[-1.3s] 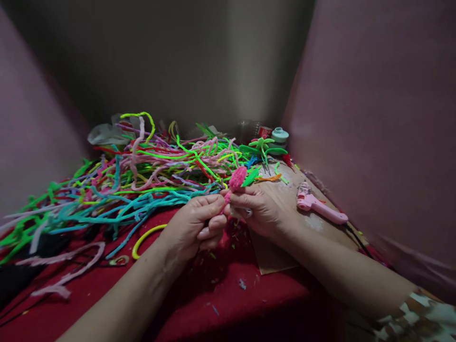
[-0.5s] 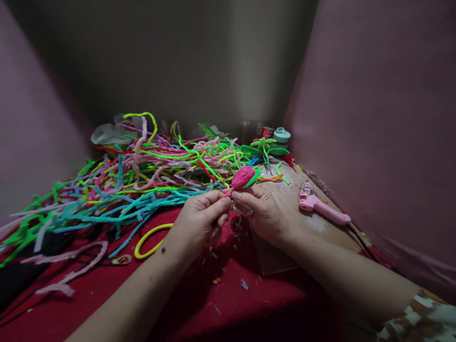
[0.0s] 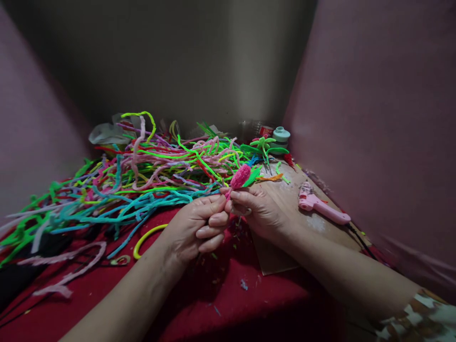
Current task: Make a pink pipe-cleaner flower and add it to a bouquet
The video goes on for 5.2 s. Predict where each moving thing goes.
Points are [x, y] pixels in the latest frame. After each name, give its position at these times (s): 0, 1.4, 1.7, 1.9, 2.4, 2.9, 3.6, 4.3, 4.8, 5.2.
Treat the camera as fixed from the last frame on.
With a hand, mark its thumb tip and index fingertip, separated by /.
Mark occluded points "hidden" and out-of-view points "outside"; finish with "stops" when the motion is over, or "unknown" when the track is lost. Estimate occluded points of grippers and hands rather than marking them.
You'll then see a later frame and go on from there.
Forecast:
left hand: [228, 201]/[230, 210] [227, 199]/[219, 217] [230, 197]/[227, 210] [229, 199]/[229, 210] [230, 198]/[232, 211] [221, 206]/[221, 209] [228, 197]/[226, 208] [230, 205]/[227, 209] [227, 201]/[222, 214] [231, 200]/[232, 212]
right hand: [232, 195]/[238, 208] [231, 197]/[224, 196] [232, 199]/[230, 200] [232, 199]/[230, 199] [232, 198]/[234, 199] [233, 193]/[233, 203] [232, 197]/[226, 204] [233, 194]/[235, 203] [230, 198]/[230, 201] [231, 197]/[230, 202]

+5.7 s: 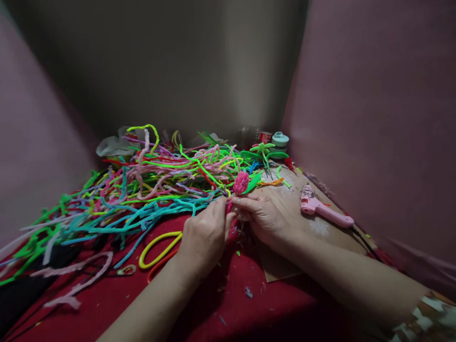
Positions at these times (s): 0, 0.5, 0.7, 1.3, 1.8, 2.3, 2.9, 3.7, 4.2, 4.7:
left hand: [232, 213]/[228, 206] [220, 210]/[227, 212] [223, 209]/[229, 212] [230, 209]/[235, 219] [228, 200]/[238, 217] [226, 212]/[228, 216] [229, 205]/[228, 213] [231, 206]/[231, 215] [228, 212]/[228, 219] [230, 207]/[223, 225]
right hand: [234, 201]/[242, 210] [235, 198]/[246, 214] [233, 204]/[247, 215] [234, 204]/[238, 212] [234, 199]/[243, 213] [232, 201]/[242, 210] [235, 199]/[236, 209] [233, 207]/[231, 210] [232, 203]/[239, 214] [233, 209]/[232, 214]

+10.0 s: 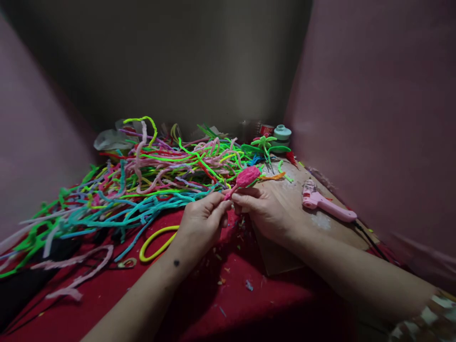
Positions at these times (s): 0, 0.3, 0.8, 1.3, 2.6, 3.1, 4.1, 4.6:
right hand: [233, 197]/[229, 202] [232, 199]/[225, 193] [234, 197]/[230, 198] [234, 195]/[228, 197] [232, 198]/[233, 206] [233, 201]/[225, 198] [232, 201]/[230, 203] [232, 201]/[227, 200]

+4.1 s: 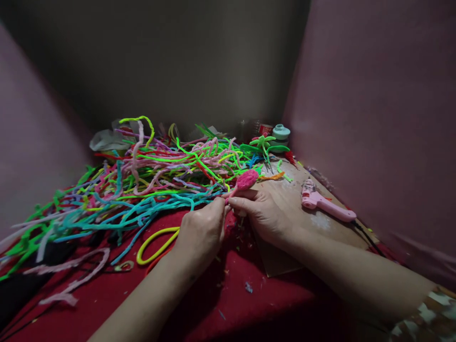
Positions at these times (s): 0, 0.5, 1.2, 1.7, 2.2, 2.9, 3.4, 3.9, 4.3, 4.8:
left hand: [226, 210]/[225, 215] [231, 204]/[229, 221] [234, 205]/[230, 224] [226, 211]/[226, 214] [226, 205]/[229, 208] [230, 205]/[230, 213] [221, 209]/[225, 214] [232, 205]/[231, 218] [234, 206]/[231, 220] [226, 204]/[227, 211]

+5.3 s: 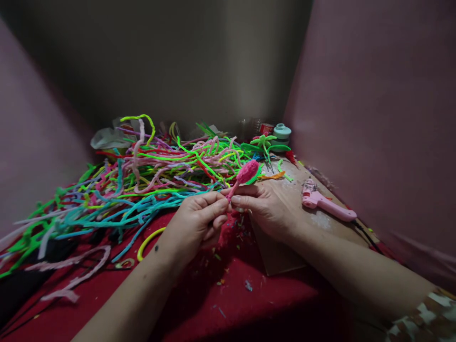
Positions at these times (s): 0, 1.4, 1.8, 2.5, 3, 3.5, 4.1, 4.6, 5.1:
pink pipe-cleaner flower: [244, 177] [241, 175] [241, 177] [241, 178] [245, 179] [241, 184] [247, 187] [242, 183] [241, 181]
left hand: [231, 199]/[226, 213] [235, 202]/[231, 210] [227, 208]/[227, 212] [233, 201]/[232, 213] [227, 211]/[227, 216] [227, 207]/[225, 220] [231, 216]/[230, 220] [228, 207]/[222, 226] [228, 205]/[229, 220]
right hand: [234, 200]/[226, 197] [234, 196]/[233, 200] [231, 196]/[237, 208] [231, 201]/[223, 200] [232, 198]/[230, 203] [229, 206]/[221, 202] [228, 205]/[227, 204] [228, 210]/[220, 205] [228, 207]/[225, 205]

